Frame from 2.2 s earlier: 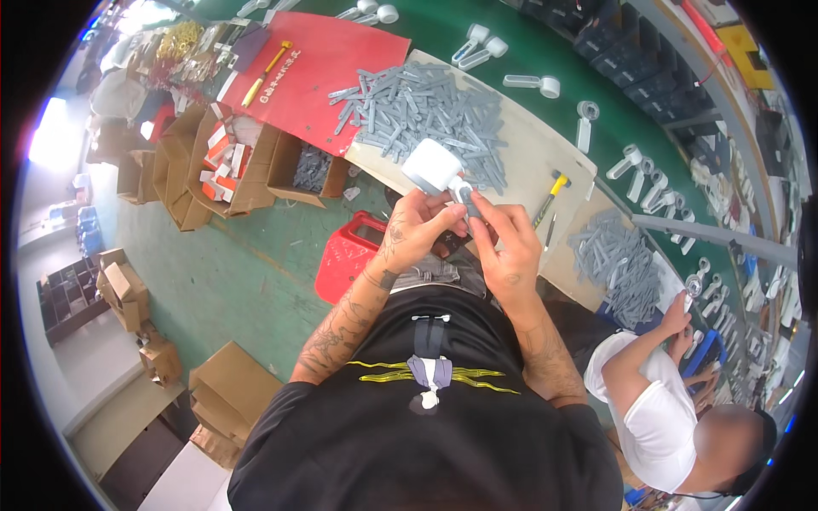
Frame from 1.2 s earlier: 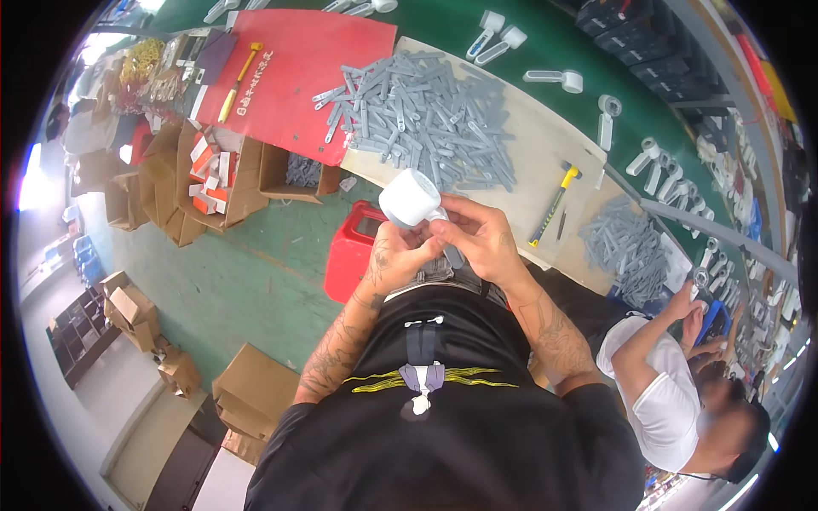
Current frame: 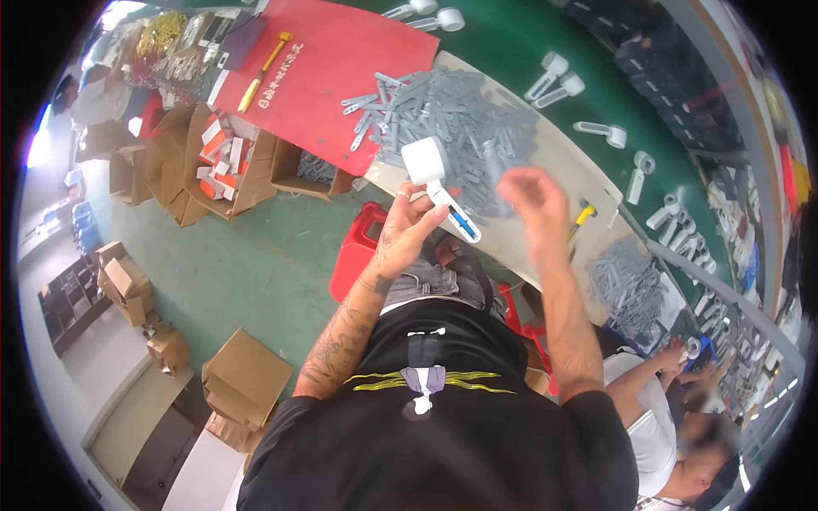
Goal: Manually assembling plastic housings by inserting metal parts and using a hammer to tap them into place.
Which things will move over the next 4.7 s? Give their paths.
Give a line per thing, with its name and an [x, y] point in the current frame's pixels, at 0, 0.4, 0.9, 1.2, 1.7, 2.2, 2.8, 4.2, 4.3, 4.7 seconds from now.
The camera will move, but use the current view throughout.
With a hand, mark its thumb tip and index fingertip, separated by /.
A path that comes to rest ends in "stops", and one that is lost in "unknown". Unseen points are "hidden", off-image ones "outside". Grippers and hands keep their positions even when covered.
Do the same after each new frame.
white handheld fan housing: [437, 187] [532, 264] [560, 305] [558, 309] [558, 303] [555, 312] [541, 346] [520, 273] [512, 264] [520, 256]
gray cover strip: [495, 164] [512, 254] [526, 289] [526, 296] [528, 281] [517, 287] [524, 292] hidden hidden hidden
left hand: [442, 205]/[434, 181] [507, 254]/[504, 223] [520, 287]/[518, 259] [521, 290]/[518, 264] [523, 272]/[523, 236] [526, 292]/[527, 251] [451, 244]/[468, 232] [514, 285]/[496, 264] [507, 278]/[488, 265] [511, 263]/[493, 256]
right hand: [504, 186]/[506, 174] [516, 273]/[518, 254] [529, 284]/[526, 262] [527, 286]/[526, 261] [521, 290]/[548, 266] [523, 301]/[520, 278] [530, 296]/[539, 286] [514, 241]/[522, 242] [507, 232]/[518, 238] [531, 203]/[525, 216]

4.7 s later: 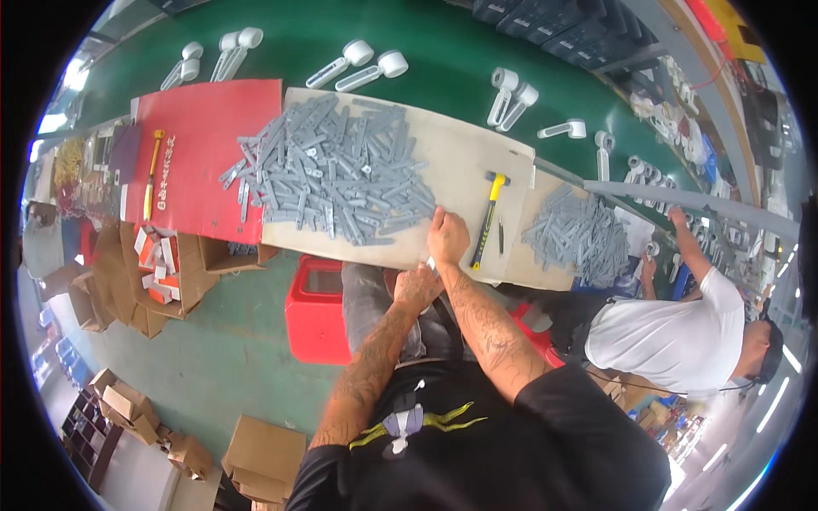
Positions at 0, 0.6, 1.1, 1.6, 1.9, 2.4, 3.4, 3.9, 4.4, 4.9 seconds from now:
white handheld fan housing: [432, 262] [483, 91] [509, 100] stops
white handheld fan housing: [501, 95] [501, 95] [501, 99] [357, 214] [365, 223] [338, 241] [273, 215] [306, 228] [354, 246] [345, 270]
gray cover strip: hidden hidden hidden hidden hidden hidden [409, 139] [364, 203] [388, 266] [380, 302]
left hand: [443, 268]/[423, 268] [383, 227]/[376, 209] [358, 276]/[354, 269] [368, 214]/[387, 206] [378, 225]/[395, 214] [370, 248]/[370, 235] [296, 219]/[294, 203] [325, 244]/[327, 219] [387, 268]/[391, 259] [369, 294]/[372, 283]
right hand: [439, 200]/[440, 216] [480, 111]/[475, 106] [511, 110]/[496, 115] [413, 256]/[424, 233] [428, 264]/[431, 248] [400, 273]/[398, 260] [406, 137]/[414, 143] [378, 221]/[372, 197] [402, 283]/[388, 261] [361, 286]/[350, 267]

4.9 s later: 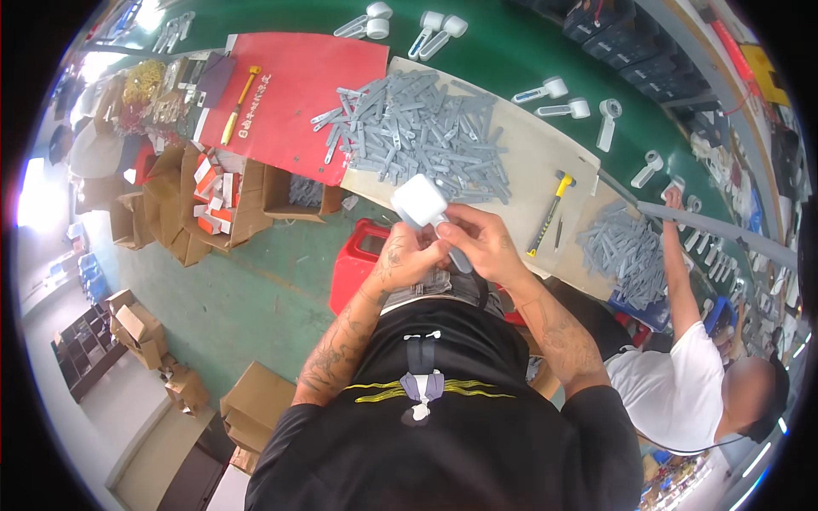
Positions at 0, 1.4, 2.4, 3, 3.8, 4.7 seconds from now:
white handheld fan housing: [429, 215] [463, 185] [483, 214] [475, 230] [467, 223] [478, 252]
gray cover strip: [454, 250] [484, 218] hidden [497, 237] [494, 248] [506, 252]
left hand: [446, 241]/[448, 234] [473, 217]/[472, 187] [491, 241]/[493, 225] [427, 210]/[451, 209] [482, 234]/[482, 228] [441, 269]/[452, 200]
right hand: [444, 230]/[434, 213] [488, 230]/[489, 211] [487, 245]/[487, 222] [510, 243]/[504, 225] [489, 251]/[496, 231] [507, 262]/[514, 240]

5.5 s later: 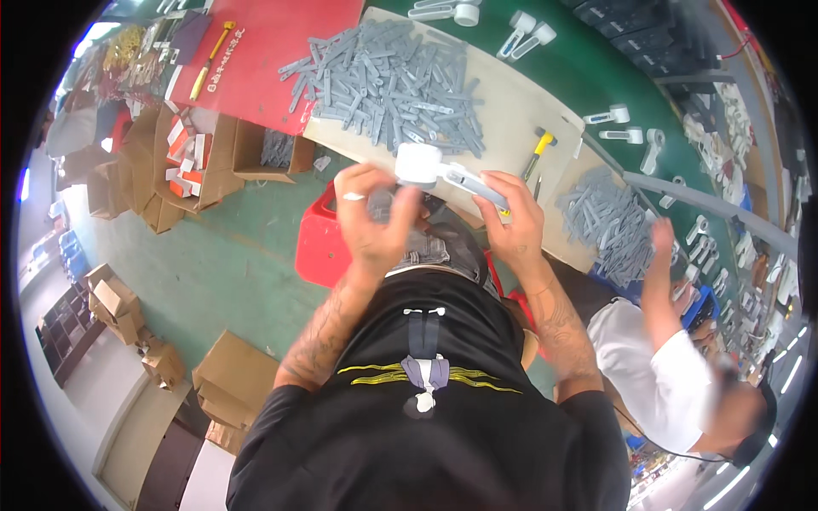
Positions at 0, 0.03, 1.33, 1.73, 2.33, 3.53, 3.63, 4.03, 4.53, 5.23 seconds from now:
white handheld fan housing: [446, 174] [445, 169] [467, 189] [465, 196] [467, 198] outside stops
white handheld fan housing: [516, 33] [516, 33] [516, 33] [516, 33] [516, 33] [583, 45] [582, 53] [553, 38] [367, 29] [223, 31]
left hand: [418, 186]/[408, 164] [399, 190]/[387, 169] [459, 209]/[452, 195] [458, 216]/[447, 207] [464, 228]/[449, 216] [359, 165]/[357, 155] [365, 162]/[365, 153] [409, 140]/[406, 138] [392, 149]/[394, 150] [369, 149]/[376, 131]
right hand: [474, 201]/[480, 180] [474, 199]/[482, 177] [470, 153]/[475, 167] [473, 159]/[470, 173] [477, 155]/[481, 166] [564, 77]/[575, 83] [569, 90]/[581, 95] [537, 99]/[533, 99] [396, 162]/[403, 144] [442, 109]/[444, 102]

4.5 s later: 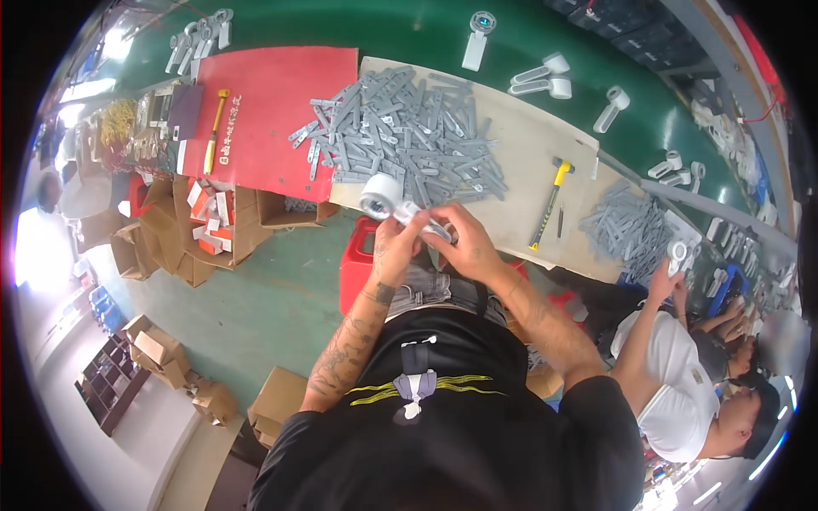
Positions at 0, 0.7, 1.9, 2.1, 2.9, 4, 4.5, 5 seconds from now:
white handheld fan housing: [401, 208] [338, 265] [460, 361] [462, 372] [260, 262] [411, 382] [438, 381] [450, 371]
gray cover strip: hidden hidden [478, 278] [483, 305] [456, 81] hidden hidden hidden
gray cover strip: hidden hidden hidden hidden hidden [479, 295] [478, 272] [479, 269]
left hand: [423, 216]/[424, 213] [404, 232]/[406, 208] [472, 266]/[466, 233] [473, 291]/[472, 259] [337, 218]/[362, 202] [424, 247]/[421, 224] [463, 266]/[445, 230] [476, 268]/[466, 234]
right hand: [430, 232]/[432, 212] [464, 170]/[465, 160] [487, 276]/[487, 257] [470, 284]/[458, 265] [448, 89]/[456, 94] [480, 301]/[474, 283] [492, 282]/[485, 261] [492, 283]/[482, 269]

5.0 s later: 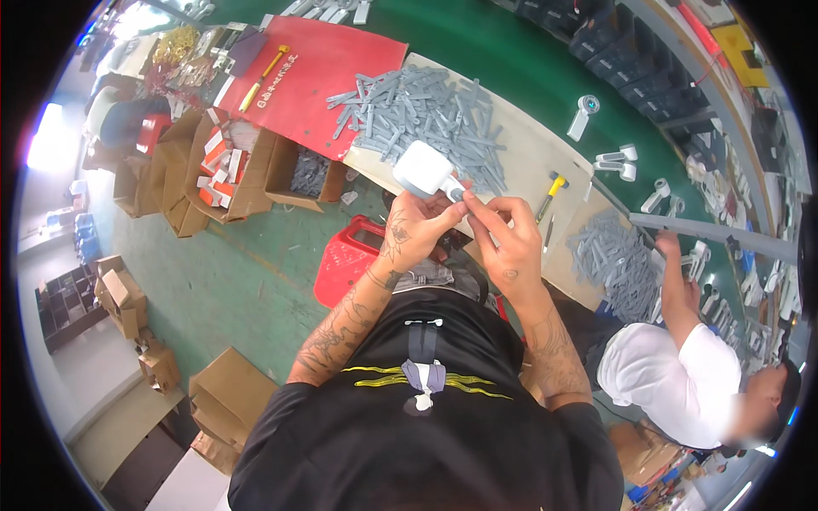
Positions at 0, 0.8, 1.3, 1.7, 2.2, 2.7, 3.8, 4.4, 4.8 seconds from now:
white handheld fan housing: [436, 178] [444, 184] [438, 188] [464, 207] [478, 245] [477, 247] [465, 218] hidden hidden
gray cover strip: [465, 202] [471, 219] [451, 214] [477, 220] hidden hidden hidden hidden hidden
left hand: [462, 205]/[458, 178] [461, 209]/[458, 184] [460, 220]/[456, 184] [440, 215]/[420, 175] [470, 259]/[467, 244] [481, 258]/[468, 255] [466, 235]/[458, 233] [398, 161]/[396, 146] [379, 166]/[378, 161]
right hand: [475, 224]/[469, 196] [464, 227]/[476, 193] [462, 232]/[462, 218] [483, 225]/[489, 213] [501, 195]/[495, 210] [478, 230]/[485, 227] [478, 215]/[475, 203] [534, 99]/[547, 105] [431, 45]/[450, 47]

